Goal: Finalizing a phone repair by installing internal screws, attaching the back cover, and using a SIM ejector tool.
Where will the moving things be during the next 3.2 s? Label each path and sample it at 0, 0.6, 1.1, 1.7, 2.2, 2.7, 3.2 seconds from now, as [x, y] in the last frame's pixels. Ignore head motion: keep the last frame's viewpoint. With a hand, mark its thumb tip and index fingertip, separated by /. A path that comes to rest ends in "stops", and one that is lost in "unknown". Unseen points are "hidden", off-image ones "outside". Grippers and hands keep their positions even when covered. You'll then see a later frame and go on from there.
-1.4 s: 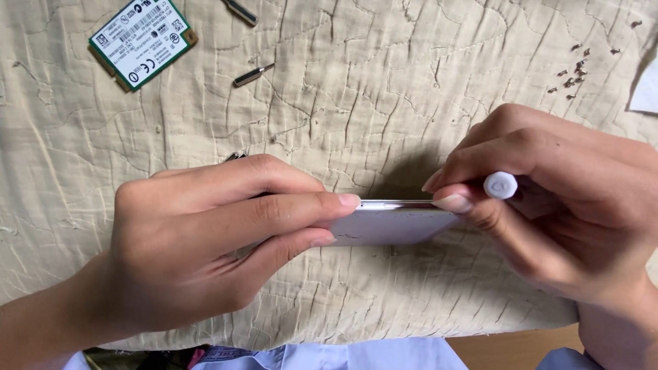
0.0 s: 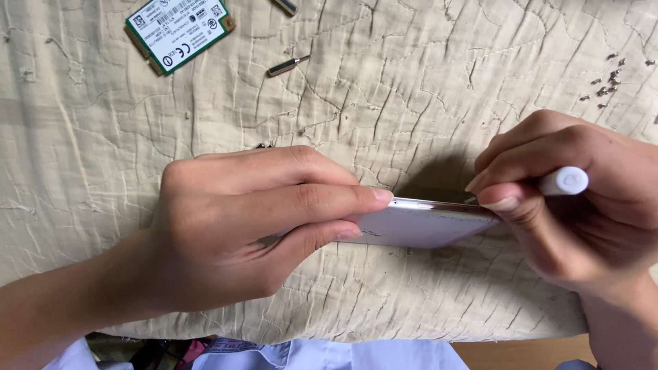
pink smartphone: [376, 222] [377, 223] [384, 245] [395, 252] [409, 251] [413, 249] [388, 245]
white-handled precision screwdriver: [561, 182] [554, 195] [540, 215] [521, 211] [532, 225] [548, 212] [548, 185]
left hand: [362, 218]/[380, 200] [367, 219]/[383, 200] [371, 244]/[388, 215] [370, 244]/[397, 198] [374, 249]/[392, 208] [365, 243]/[379, 198] [368, 242]/[392, 202]
right hand: [488, 182]/[487, 186] [486, 185]/[489, 194] [487, 220]/[491, 224] [493, 212]/[497, 216] [505, 232]/[521, 231] [534, 223]/[514, 222] [537, 187]/[551, 202]

